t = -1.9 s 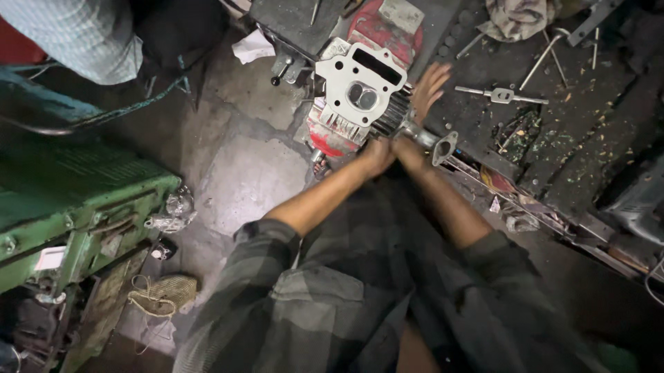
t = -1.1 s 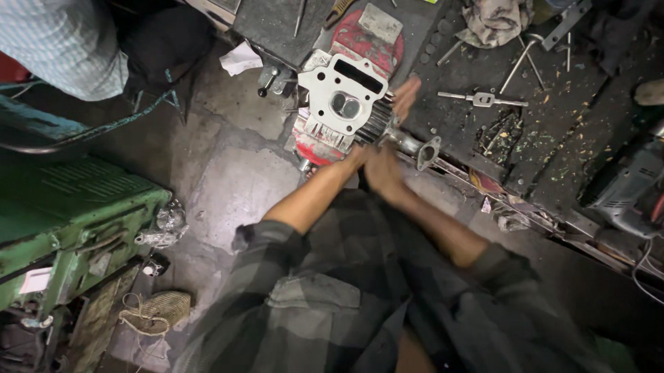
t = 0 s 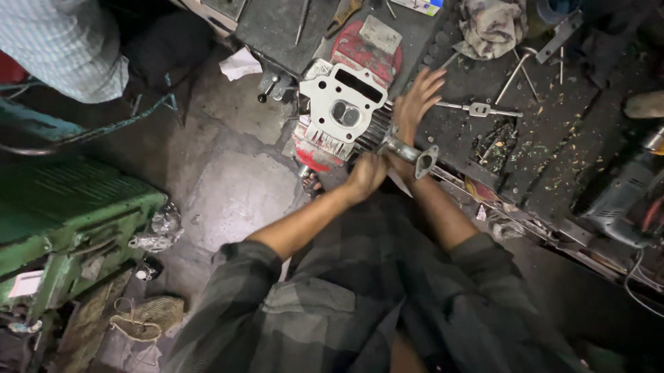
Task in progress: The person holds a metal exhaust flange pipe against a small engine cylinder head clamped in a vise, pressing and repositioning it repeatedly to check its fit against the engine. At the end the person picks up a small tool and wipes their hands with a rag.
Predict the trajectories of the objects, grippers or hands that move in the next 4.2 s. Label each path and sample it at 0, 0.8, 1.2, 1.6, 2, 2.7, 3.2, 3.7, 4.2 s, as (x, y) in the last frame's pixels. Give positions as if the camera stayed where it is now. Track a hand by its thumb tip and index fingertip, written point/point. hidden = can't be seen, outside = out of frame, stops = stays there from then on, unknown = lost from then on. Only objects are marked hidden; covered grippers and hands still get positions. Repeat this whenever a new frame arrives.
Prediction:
round metal engine valve: (351, 116) (329, 114) (327, 110) (331, 112) (335, 114) (342, 117) (348, 118) (343, 116) (335, 114)
left hand: (379, 143)/(390, 132) (371, 118)/(389, 110) (372, 114)/(389, 100) (367, 109)/(392, 95) (378, 118)/(391, 100) (375, 136)/(387, 124) (375, 145)/(386, 134) (368, 141)/(377, 128) (366, 126)/(379, 119)
right hand: (377, 138)/(399, 105) (358, 137)/(380, 109) (354, 143)/(358, 126) (356, 148)/(368, 123) (364, 136)/(378, 109) (391, 113)/(416, 89) (402, 106)/(428, 88) (374, 128)/(392, 103) (385, 120)/(407, 92)

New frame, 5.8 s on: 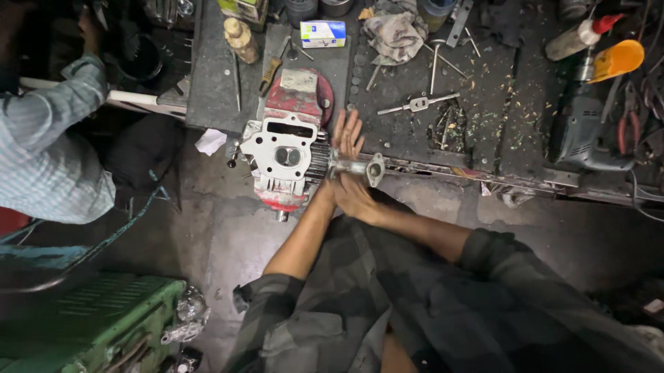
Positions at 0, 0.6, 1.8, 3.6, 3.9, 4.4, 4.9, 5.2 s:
round metal engine valve: (293, 157) (305, 151) (320, 151) (321, 154) (324, 151) (325, 156) (321, 160) (319, 161)
left hand: (337, 147)/(345, 127) (351, 159)/(356, 152) (363, 168)/(367, 162) (369, 177)/(369, 162) (361, 179)/(358, 164) (369, 184)/(367, 167) (360, 175)/(361, 162) (366, 184)/(368, 172)
right hand: (334, 175)/(332, 163) (334, 149)/(342, 121) (344, 169)/(344, 158) (347, 181)/(345, 171) (354, 180)/(349, 174) (356, 173)/(355, 164) (352, 169)/(354, 156) (353, 150)/(362, 129)

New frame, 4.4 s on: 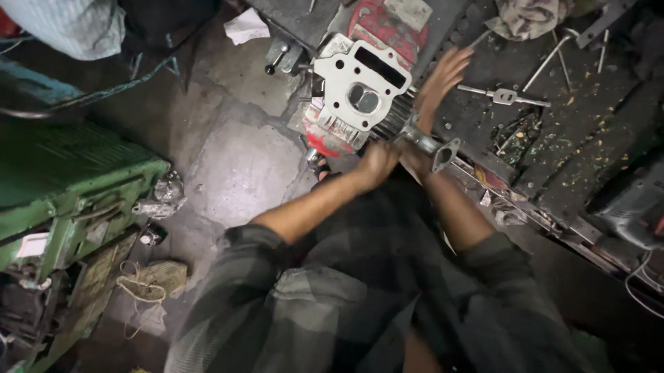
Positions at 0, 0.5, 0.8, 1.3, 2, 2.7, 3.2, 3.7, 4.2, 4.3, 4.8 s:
round metal engine valve: (368, 102) (364, 105) (361, 105) (357, 103) (347, 97) (338, 91) (348, 86) (356, 87) (359, 85) (360, 86) (365, 89)
left hand: (400, 151)/(405, 133) (395, 138)/(402, 124) (396, 150)/(403, 139) (398, 155)/(405, 146) (391, 90)/(410, 74) (383, 115)/(399, 102) (382, 110)/(402, 104) (381, 118)/(397, 108) (381, 116)/(397, 107) (384, 109)/(398, 101) (389, 109)/(403, 101)
right hand: (392, 135)/(393, 124) (391, 128)/(399, 116) (401, 109)/(423, 91) (377, 150)/(372, 147) (376, 126)/(375, 112) (409, 89)/(435, 65) (405, 87)/(435, 61) (413, 81)/(441, 57) (395, 97)/(411, 77) (375, 120)/(378, 106) (379, 124)/(381, 115)

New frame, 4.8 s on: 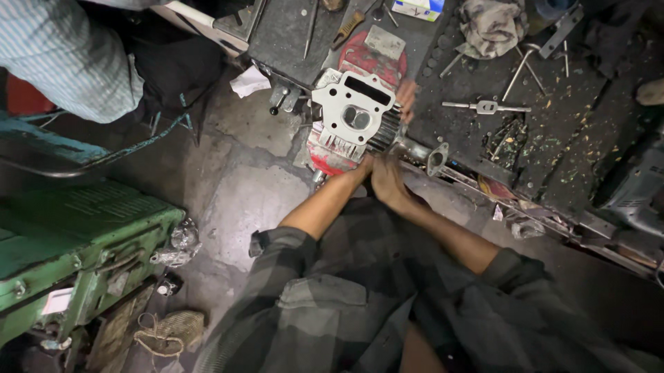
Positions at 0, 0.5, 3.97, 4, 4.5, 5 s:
left hand: (385, 135)/(397, 127) (384, 135)/(399, 129) (395, 166)/(392, 162) (396, 165)/(394, 162) (395, 155)/(392, 140) (386, 145)/(396, 145)
right hand: (378, 150)/(379, 142) (379, 149)/(381, 140) (412, 117)/(426, 100) (406, 120)/(421, 103) (382, 170)/(375, 158) (394, 123)/(409, 100)

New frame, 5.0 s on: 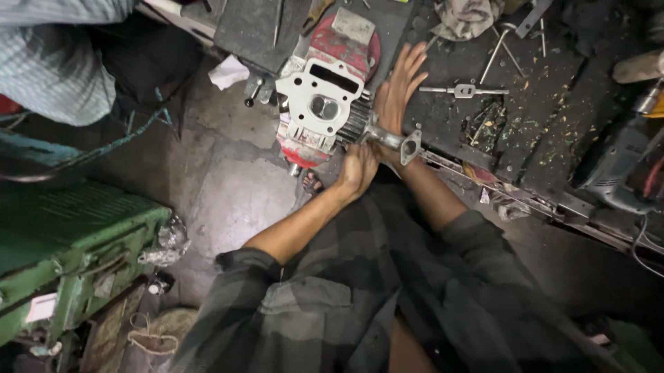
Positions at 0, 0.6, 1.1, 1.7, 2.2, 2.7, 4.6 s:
round metal engine valve: (329, 110) (334, 106) (339, 106) (340, 110) (344, 112) (348, 111) (322, 108)
left hand: (367, 133)/(378, 133) (375, 126)/(385, 125) (377, 128)/(387, 126) (376, 130)/(387, 126) (378, 131)/(388, 126) (381, 131)/(392, 124) (360, 110)/(377, 95)
right hand: (373, 110)/(387, 86) (367, 124)/(379, 95) (362, 141)/(365, 130) (358, 145)/(359, 137) (365, 152)/(370, 147) (362, 151)/(363, 145) (359, 117)/(378, 85)

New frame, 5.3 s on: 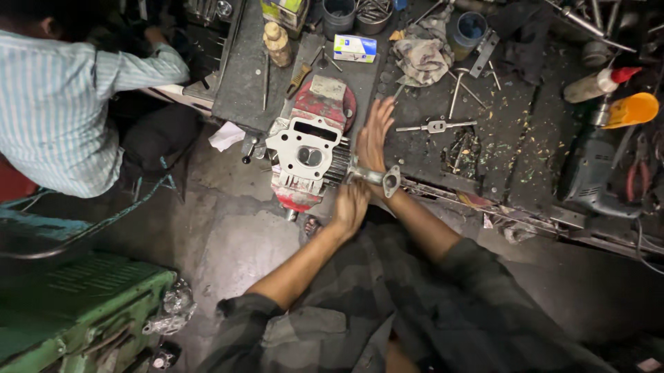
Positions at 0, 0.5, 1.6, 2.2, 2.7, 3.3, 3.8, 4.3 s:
round metal engine valve: (314, 157) (317, 157) (334, 157) stops
left hand: (346, 171)/(362, 160) (348, 174)/(360, 157) (368, 166)/(377, 160) (369, 180)/(379, 173) (369, 181)/(379, 177) (369, 183)/(378, 181) (371, 181)/(380, 181) (366, 175)/(376, 178)
right hand: (356, 147)/(375, 119) (354, 152)/(372, 121) (355, 186)/(353, 174) (357, 179)/(365, 155) (356, 174)/(370, 153) (359, 179)/(371, 145) (360, 173)/(372, 147) (361, 165)/(372, 145)

